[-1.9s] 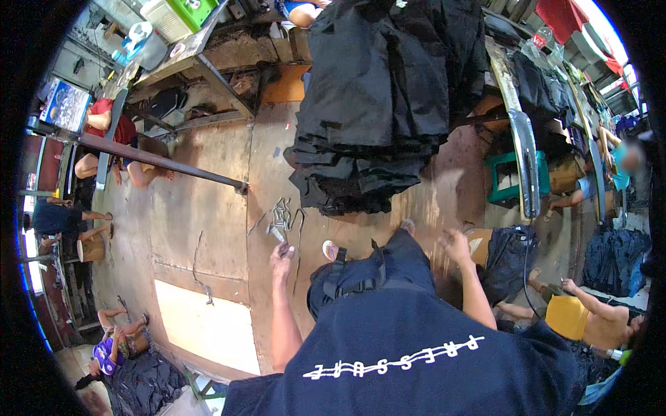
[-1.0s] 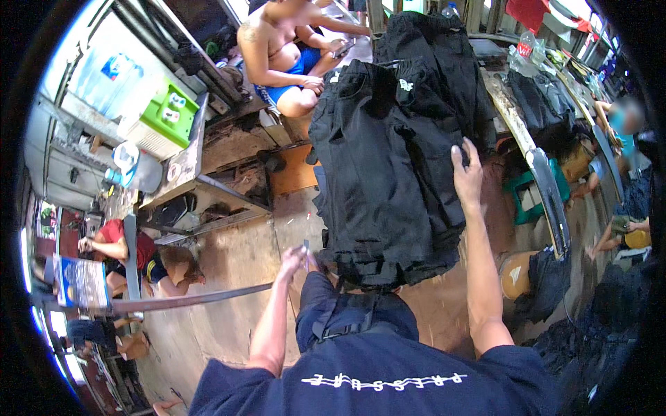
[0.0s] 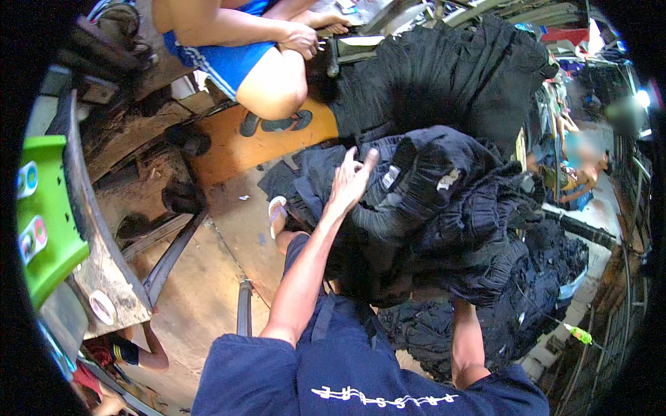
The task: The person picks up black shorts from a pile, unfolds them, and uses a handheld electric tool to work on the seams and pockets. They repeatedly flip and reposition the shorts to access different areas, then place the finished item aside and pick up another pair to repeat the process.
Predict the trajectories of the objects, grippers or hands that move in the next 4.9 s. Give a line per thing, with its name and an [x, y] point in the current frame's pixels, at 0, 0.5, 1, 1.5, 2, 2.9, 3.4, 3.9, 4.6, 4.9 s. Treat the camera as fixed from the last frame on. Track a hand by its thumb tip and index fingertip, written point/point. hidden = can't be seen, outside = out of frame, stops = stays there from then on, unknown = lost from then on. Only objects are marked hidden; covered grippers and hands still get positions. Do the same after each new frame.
bundle of black shorts: [432, 208] [437, 217] [436, 235] [443, 247] [470, 296] [425, 240] [409, 222] [414, 218] [431, 236] [412, 217]
left hand: [379, 155]/[351, 148] [386, 178]/[379, 157] [387, 185]/[393, 181] [418, 220]/[419, 203] [573, 344]/[586, 331] [417, 291]/[428, 283] [392, 230]/[413, 196] [387, 230]/[416, 198] [407, 209]/[420, 178] [391, 199]/[401, 168]
right hand: [469, 240]/[484, 232] [470, 251]/[482, 245] [451, 258]/[462, 252] [442, 263]/[452, 259] [445, 282]/[451, 275] [407, 322]/[404, 320] [426, 277]/[429, 273] [430, 271]/[431, 267] [437, 276]/[453, 282] [410, 262]/[431, 276]

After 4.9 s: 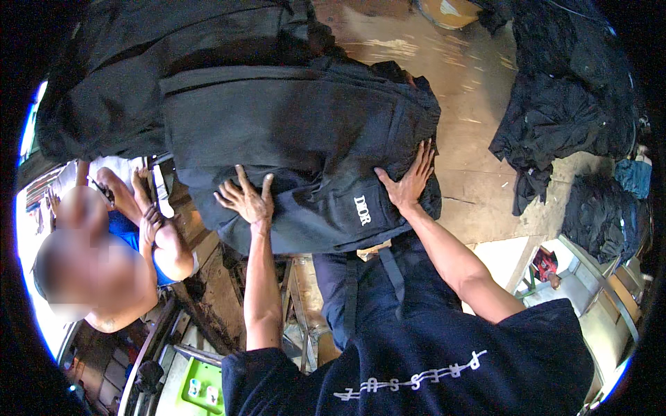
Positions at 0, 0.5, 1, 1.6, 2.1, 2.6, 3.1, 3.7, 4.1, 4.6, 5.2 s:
bundle of black shorts: [302, 156] [323, 163] stops
left hand: [273, 175]/[237, 162] [269, 188]/[232, 178] [391, 265]/[365, 266] [409, 266]/[401, 264] [441, 202]/[428, 199] [444, 164]/[445, 164] [398, 74]/[395, 84] unknown
right hand: [376, 169]/[426, 141] [379, 178]/[419, 140] [518, 184]/[521, 186] [541, 181]/[542, 175] [535, 157]/[534, 153] [522, 56]/[518, 49] outside unknown

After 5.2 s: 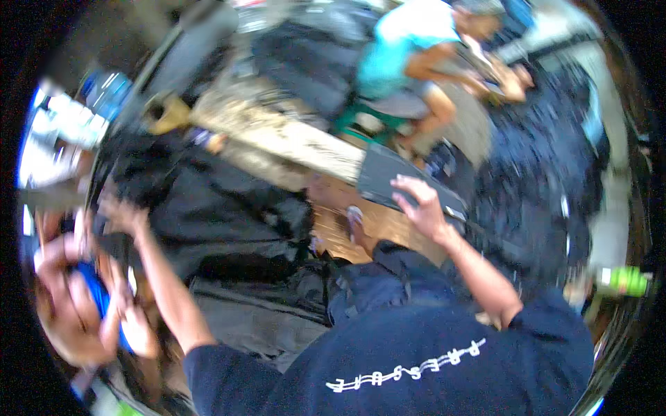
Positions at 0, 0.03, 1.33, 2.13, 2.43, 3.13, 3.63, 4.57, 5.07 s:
black shorts with white pocket logo: [442, 164] [442, 164] [442, 164] [471, 194] [446, 217] [404, 184] [408, 185] [427, 195] [427, 195]
pen-shaped rotary tool with flexible shaft: hidden hidden [450, 184] [483, 226] [450, 243] [440, 213] [442, 208] [456, 200] [428, 198]
left hand: [128, 205]/[109, 188] [126, 202]/[107, 185] [410, 257]/[406, 240] [463, 193]/[470, 166] [423, 186]/[432, 175] [384, 185]/[366, 160] [385, 178]/[386, 152] [456, 184]/[456, 180] [425, 178]/[424, 170]
right hand: [381, 199]/[378, 185] [403, 197]/[402, 183] [441, 171]/[452, 181] [479, 220]/[482, 220] [445, 241]/[446, 235] [433, 216]/[434, 204] [421, 205]/[426, 193] [602, 257]/[612, 269] [642, 267]/[644, 274]

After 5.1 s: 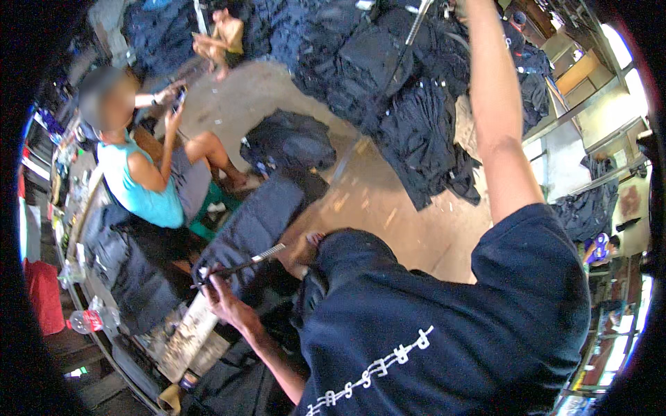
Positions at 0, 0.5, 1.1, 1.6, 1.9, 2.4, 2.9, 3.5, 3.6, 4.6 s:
black shorts with white pocket logo: [255, 229] [255, 229] [255, 229] [255, 229] [256, 253] [254, 247] [248, 251] [238, 251] stops
pen-shaped rotary tool with flexible shaft: [237, 267] [234, 264] [257, 219] [259, 199] [259, 201] [263, 186] [254, 199] [244, 254] stops
left hand: [213, 276]/[210, 268] [209, 282]/[210, 275] [238, 237]/[237, 230] [239, 263]/[230, 271] [233, 291]/[222, 291] [241, 279]/[227, 286] [239, 279]/[214, 279] [237, 277]/[209, 282] stops
right hand: outside outside [246, 238]/[229, 228] [239, 210]/[231, 214] [243, 210]/[238, 212] [249, 196]/[246, 198] [243, 202]/[237, 203] [241, 265]/[230, 265] stops

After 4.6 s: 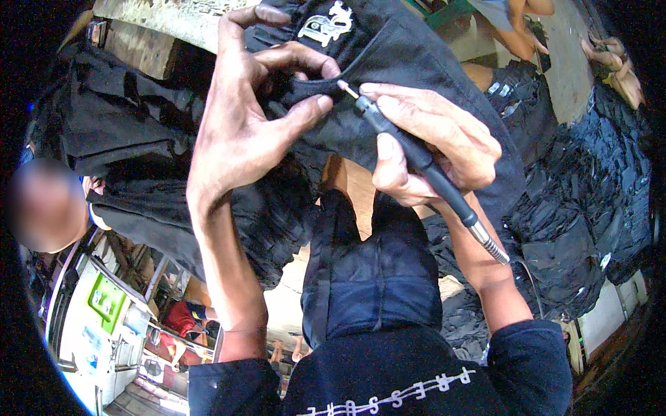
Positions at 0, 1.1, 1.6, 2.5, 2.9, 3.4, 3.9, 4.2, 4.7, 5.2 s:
black shorts with white pocket logo: [395, 83] [388, 88] [386, 84] [372, 104] [373, 106] [374, 107] [377, 111] [385, 104] [356, 78] [346, 78]
pen-shaped rotary tool with flexible shaft: [421, 161] [425, 160] [431, 156] [434, 149] [442, 144] [445, 137] [451, 134] [517, 171] [429, 62] [444, 138]
left hand: [331, 102]/[290, 17] [317, 106]/[272, 28] [317, 105]/[277, 25] [309, 117]/[275, 39] [306, 123]/[315, 42] [302, 124]/[329, 43] [315, 117]/[316, 27] [338, 106]/[233, 43] [250, 28]/outside outside
right hand: [381, 124]/[383, 99] [397, 118]/[398, 96] [390, 122]/[392, 97] [403, 109]/[409, 84] [407, 103]/[415, 76] [414, 97]/[419, 72] [419, 79]/[419, 61] [509, 127]/[505, 102] [370, 29]/[401, 3] [394, 98]/[400, 68]

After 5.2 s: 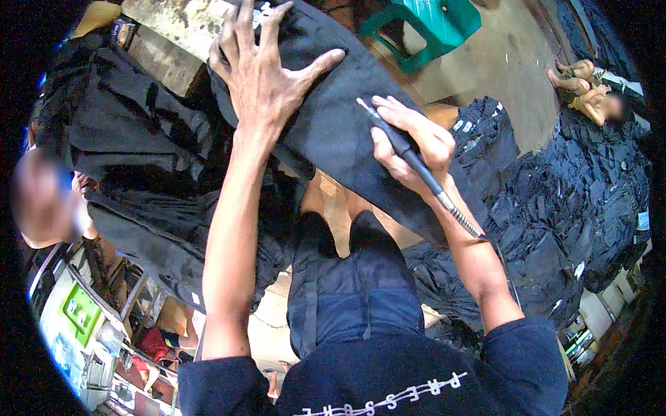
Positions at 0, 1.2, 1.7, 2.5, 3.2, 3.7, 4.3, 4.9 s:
black shorts with white pocket logo: [338, 114] [337, 123] [343, 126] [365, 123] [349, 117] [342, 120] [339, 124] [337, 125]
pen-shaped rotary tool with flexible shaft: [411, 158] [414, 156] [435, 148] [457, 130] [439, 145] [433, 139] [420, 144] [414, 146]
left hand: [339, 50]/[296, 2] [320, 50]/[280, 7] [323, 49]/[282, 5] [347, 108]/[361, 92] [334, 53]/[322, 16] [346, 75]/[329, 23] [348, 79]/[333, 22] [352, 79]/[335, 22]
right hand: [375, 130]/[381, 108] [384, 125]/[383, 107] [407, 120]/[415, 101] [441, 103]/[446, 90] [409, 114]/[414, 95] [407, 112]/[412, 93] [390, 123]/[393, 103] [386, 123]/[387, 104]

